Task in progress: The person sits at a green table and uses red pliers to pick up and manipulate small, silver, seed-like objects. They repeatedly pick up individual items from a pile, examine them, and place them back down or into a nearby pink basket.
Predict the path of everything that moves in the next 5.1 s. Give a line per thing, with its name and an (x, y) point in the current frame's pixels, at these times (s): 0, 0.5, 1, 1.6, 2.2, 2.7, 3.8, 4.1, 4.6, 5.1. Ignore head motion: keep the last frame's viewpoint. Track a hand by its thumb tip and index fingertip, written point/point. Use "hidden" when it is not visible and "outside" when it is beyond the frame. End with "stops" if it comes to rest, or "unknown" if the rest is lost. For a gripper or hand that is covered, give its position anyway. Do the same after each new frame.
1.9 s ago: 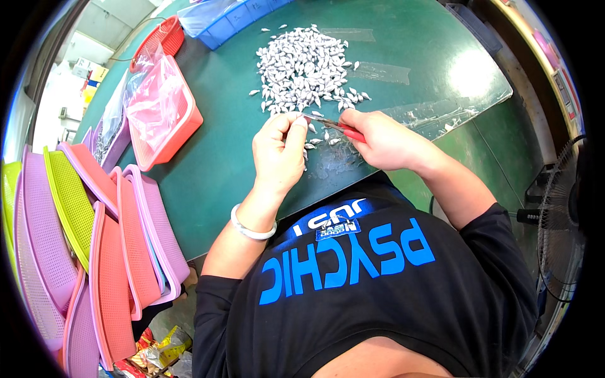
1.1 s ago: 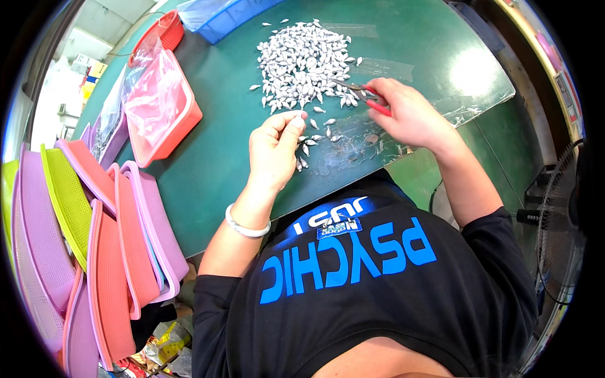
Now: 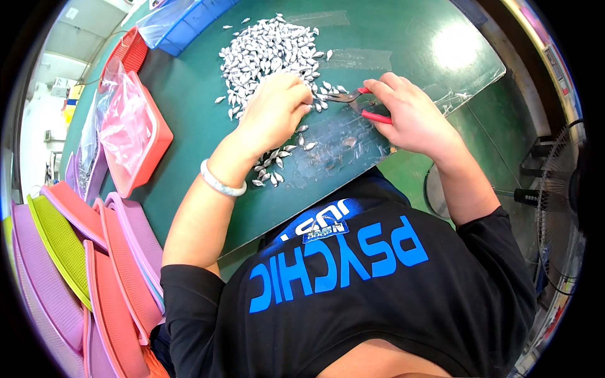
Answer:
red-handled pliers: (363, 103) (347, 111) (346, 113) (347, 116) (346, 113) (351, 109) (360, 105) (367, 95) (378, 80) (379, 80)
small silver teardrop sinker: hidden (302, 91) (302, 96) (304, 100) (302, 99) (301, 101) (307, 102) (307, 106) hidden hidden
left hand: (305, 107)/(307, 99) (302, 99)/(304, 94) (301, 102)/(303, 93) (304, 106)/(309, 109) (301, 104)/(304, 111) (298, 107)/(309, 106) (303, 106)/(304, 103) (302, 111)/(303, 111) (233, 30)/(236, 39) (220, 11)/(224, 13)
right hand: (378, 117)/(369, 87) (349, 130)/(342, 114) (347, 132)/(350, 127) (350, 133)/(348, 123) (353, 123)/(351, 109) (355, 125)/(350, 110) (373, 119)/(370, 94) (377, 110)/(378, 84) (383, 96)/(388, 61) (384, 95)/(389, 63)

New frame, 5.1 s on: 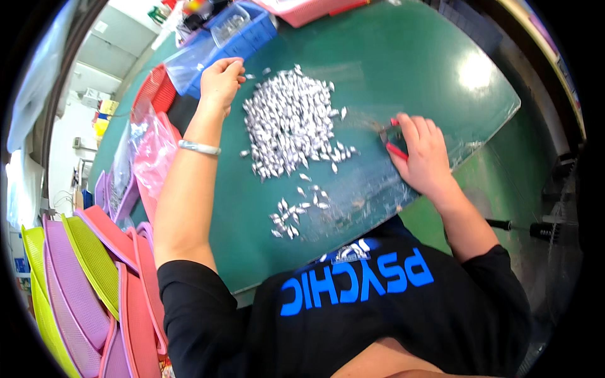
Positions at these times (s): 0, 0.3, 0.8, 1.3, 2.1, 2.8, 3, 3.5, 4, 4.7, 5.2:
red-handled pliers: (389, 135) (388, 133) (388, 130) (390, 129) (389, 129) (359, 177) (353, 182) (350, 189) (349, 180) (369, 166) (342, 186)
small silver teardrop sinker: hidden hidden hidden hidden (335, 168) (314, 164) (311, 169) (310, 174) (307, 170) hidden hidden
left hand: (239, 62)/(243, 62) (311, 151)/(318, 143) (312, 172)/(318, 165) (331, 171)/(325, 162) (329, 172)/(326, 171) (311, 168)/(312, 166) (309, 174)/(309, 171) (312, 180)/(314, 180) (309, 175)/(311, 178) (271, 210)/(271, 200) (275, 222)/(273, 208)
right hand: (395, 149)/(399, 117) (393, 148)/(397, 115) (393, 145)/(396, 114) (392, 145)/(397, 114) (390, 143)/(396, 116) (357, 196)/(354, 177) (349, 203)/(352, 184) (347, 203)/(351, 193) (353, 192)/(352, 175) (372, 186)/(375, 151) (348, 205)/(348, 171)

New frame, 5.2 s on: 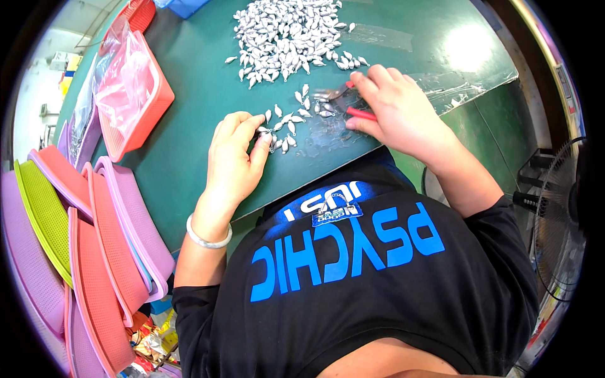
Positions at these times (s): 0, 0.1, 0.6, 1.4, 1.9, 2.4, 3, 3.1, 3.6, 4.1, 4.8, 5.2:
red-handled pliers: (348, 99) (351, 92) (339, 95) (376, 81) (375, 83) (401, 38) (423, 43) stops
left hand: (264, 138)/(264, 120) (268, 143)/(270, 123) (266, 155)/(265, 141) (305, 190)/(284, 121) (201, 239)/(187, 220) (214, 283)/(205, 275) (204, 227)/(183, 219) (193, 201)/(167, 194) (189, 197)/(165, 187) (184, 198)/(164, 185) (180, 204)/(163, 188) unknown
right hand: (353, 122)/(357, 83) (354, 116)/(361, 78) (351, 114)/(349, 73) (374, 98)/(383, 59) (370, 75)/(376, 42) (382, 31)/(400, 6) (399, 22)/(413, 2) (397, 20)/outside (397, 23)/(403, 6) (395, 23)/(401, 7) (395, 37)/(406, 31) (394, 41)/(405, 32)

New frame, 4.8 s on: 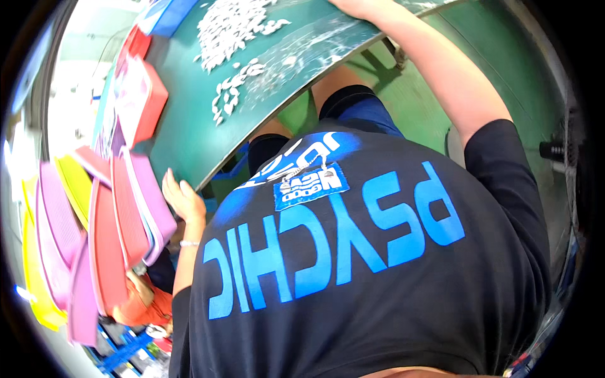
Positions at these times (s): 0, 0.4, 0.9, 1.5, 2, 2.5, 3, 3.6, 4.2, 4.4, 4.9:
right hand: outside outside (320, 0)/outside outside outside outside outside outside outside outside (347, 110)/(345, 111)

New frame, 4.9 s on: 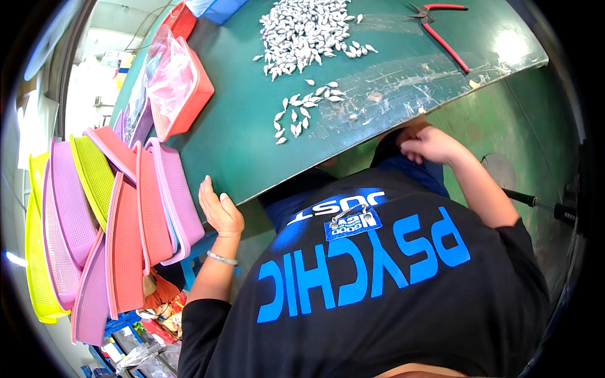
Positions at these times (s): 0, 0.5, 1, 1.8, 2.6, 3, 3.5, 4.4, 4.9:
left hand: (224, 195)/(207, 177) (225, 200)/(208, 181) (224, 199)/(207, 181) (223, 199)/(207, 180) (226, 192)/(213, 177) (284, 155)/(282, 141) (294, 134)/(293, 116) (291, 118)/(296, 103) (294, 105)/(293, 98)

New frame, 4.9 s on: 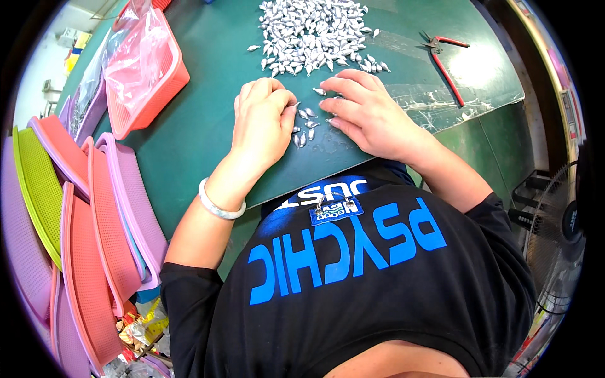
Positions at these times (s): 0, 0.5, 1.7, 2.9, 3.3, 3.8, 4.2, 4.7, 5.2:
red-handled pliers: (442, 55) (442, 55) (445, 56) (462, 50) (384, 90) (360, 99) (356, 99) (349, 98) (353, 93)
small silver teardrop sinker: (297, 105) (288, 97) (291, 73) (294, 81) (299, 78) stops
left hand: (290, 109)/(290, 102) (278, 98)/(279, 97) (288, 81)/(284, 62) (291, 84)/(294, 78) (296, 80)/(298, 73) (298, 88)/(301, 77) (299, 91)/(309, 89) (297, 89)/(306, 91) (297, 87)/(306, 85)
right hand: (337, 120)/(326, 104) (353, 114)/(339, 97) (437, 74)/(448, 38) (462, 66)/(455, 40) (390, 108)/(375, 75) (371, 115)/(354, 83) (367, 113)/(353, 85) (368, 116)/(355, 83) (367, 110)/(354, 75)

